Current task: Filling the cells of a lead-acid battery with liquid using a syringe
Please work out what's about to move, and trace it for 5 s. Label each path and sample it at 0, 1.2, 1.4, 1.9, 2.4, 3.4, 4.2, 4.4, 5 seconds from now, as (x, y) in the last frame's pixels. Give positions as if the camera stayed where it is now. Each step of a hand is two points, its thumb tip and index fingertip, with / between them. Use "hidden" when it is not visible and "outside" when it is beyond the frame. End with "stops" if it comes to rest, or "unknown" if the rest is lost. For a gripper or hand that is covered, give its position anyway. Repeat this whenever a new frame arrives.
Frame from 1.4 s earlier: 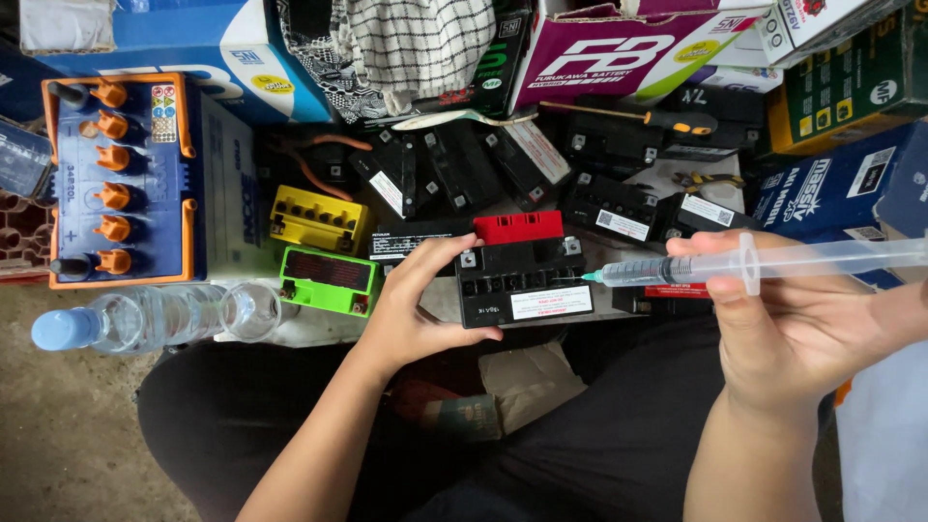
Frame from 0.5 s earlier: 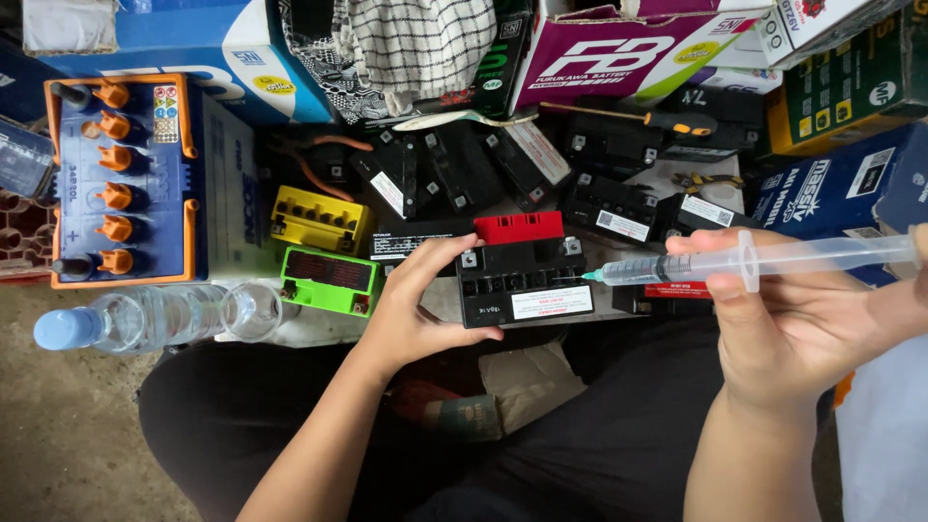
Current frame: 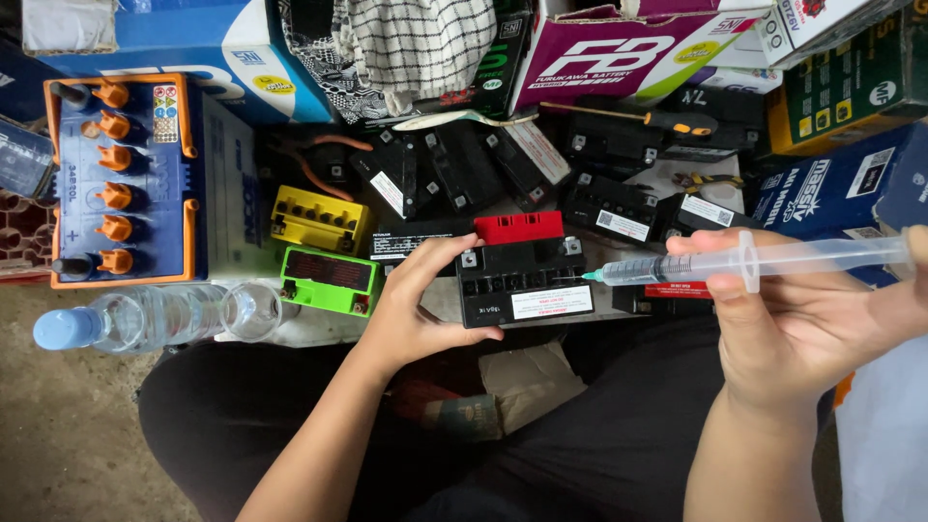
right hand: (722, 265)/(927, 223) (719, 268)/(880, 231) (718, 268)/(883, 231) (721, 265)/(880, 231) (724, 265)/(884, 237) (725, 267)/(873, 237) (724, 268)/(860, 251) (725, 268)/(857, 252) (725, 267)/(850, 251)

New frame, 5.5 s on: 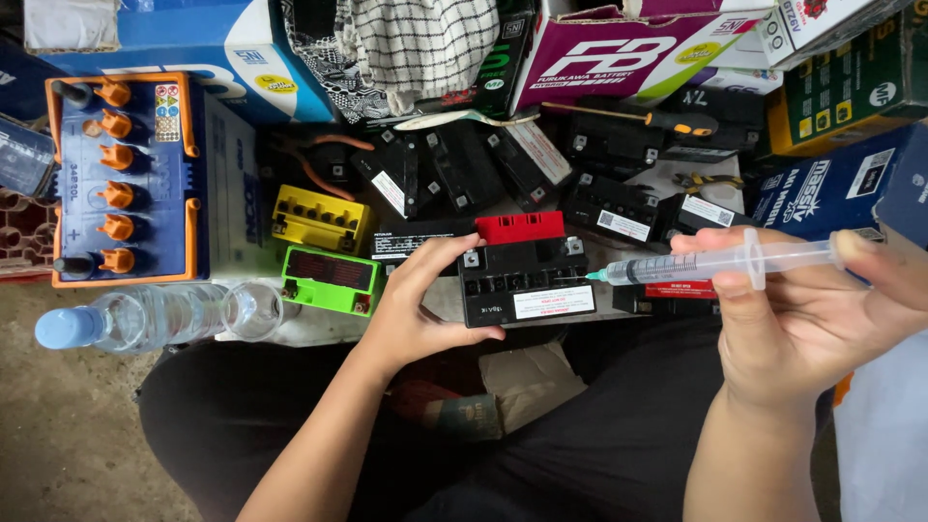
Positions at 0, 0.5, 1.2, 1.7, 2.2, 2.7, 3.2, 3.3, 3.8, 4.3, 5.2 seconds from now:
clear plastic syringe with green needle hub: (725, 262) (724, 262) (735, 258) (717, 257) (704, 258) (697, 262) (697, 263) (697, 263) (698, 262) (701, 263) (754, 251)
right hand: (726, 266)/(848, 254) (724, 266)/(843, 256) (741, 266)/(865, 240) (719, 261)/(836, 246) (705, 260)/(822, 246) (703, 268)/(816, 254) (702, 268)/(814, 249) (702, 269)/(812, 251) (705, 266)/(810, 252) (703, 265)/(812, 255) (780, 259)/(882, 213)

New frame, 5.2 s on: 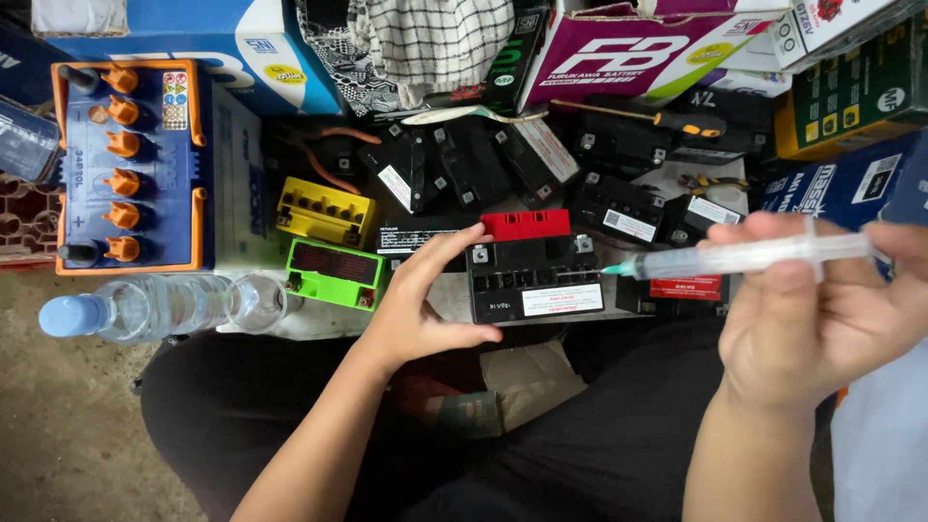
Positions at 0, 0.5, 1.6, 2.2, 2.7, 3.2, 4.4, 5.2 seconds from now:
clear plastic syringe with green needle hub: (761, 255) (743, 155) (635, 168) (635, 168) (637, 167) (640, 164) (650, 164) (656, 158)
left hand: (500, 342)/(483, 227) (505, 332)/(498, 242) stops
right hand: (786, 264)/(889, 221) (817, 113)/(795, 25) (694, 110)/(639, 100) (692, 108)/(642, 117) (701, 101)/(647, 120) (708, 100)/(651, 121) (737, 99)/(658, 136) (749, 94)/(665, 133)

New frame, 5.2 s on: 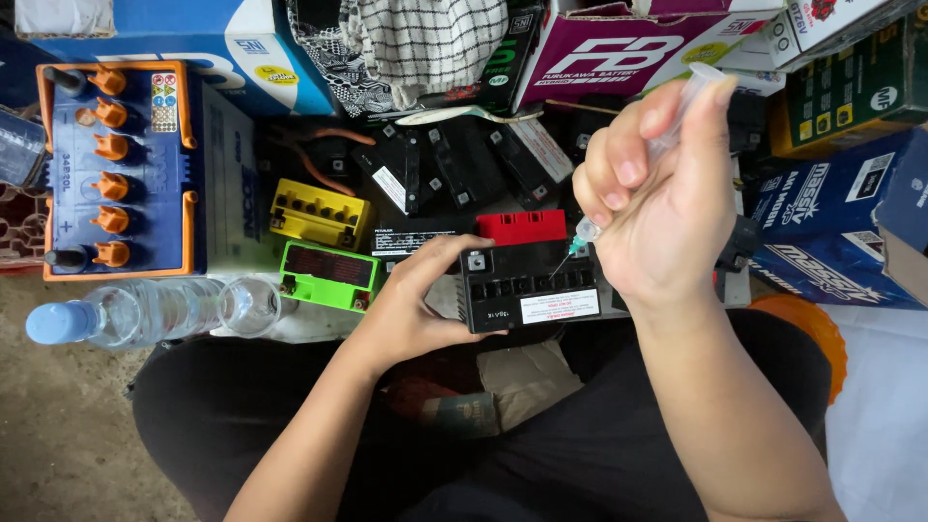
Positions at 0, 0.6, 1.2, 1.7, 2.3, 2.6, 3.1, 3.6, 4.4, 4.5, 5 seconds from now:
clear plastic syringe with green needle hub: (644, 157) (641, 164) (660, 161) (671, 160) (666, 162) (667, 162) (672, 162) (684, 169) (756, 143) (749, 117) (711, 152)
right hand: (735, 93)/(653, 131) (728, 95)/(647, 147) (761, 100)/(666, 149) (775, 110)/(677, 143) (761, 108)/(666, 148) (768, 105)/(668, 157) (783, 104)/(670, 170) (805, 120)/(675, 183) (894, 104)/(763, 125) (806, 115)/outside (687, 143)/(856, 13)

